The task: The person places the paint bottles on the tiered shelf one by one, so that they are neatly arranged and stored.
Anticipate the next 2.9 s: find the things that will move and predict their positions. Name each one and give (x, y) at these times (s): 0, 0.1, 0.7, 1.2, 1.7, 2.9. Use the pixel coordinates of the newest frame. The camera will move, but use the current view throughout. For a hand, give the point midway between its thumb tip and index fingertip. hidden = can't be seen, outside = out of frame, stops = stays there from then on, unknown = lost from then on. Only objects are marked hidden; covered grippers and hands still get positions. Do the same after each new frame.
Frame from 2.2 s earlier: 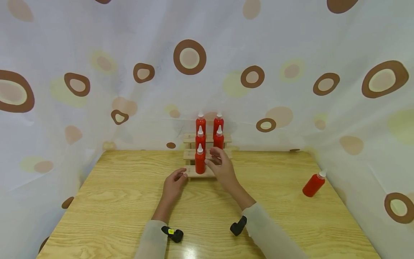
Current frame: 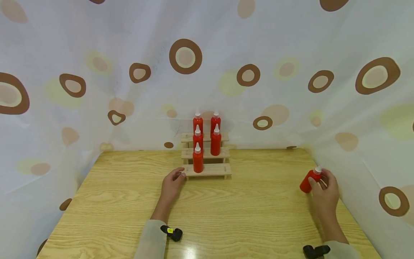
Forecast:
red paint bottle with white cap: (310, 181) (310, 180) (296, 175) (274, 167) (250, 163) (218, 160)
right hand: (317, 171) (316, 171) (303, 166) (279, 158) (255, 155) (222, 151)

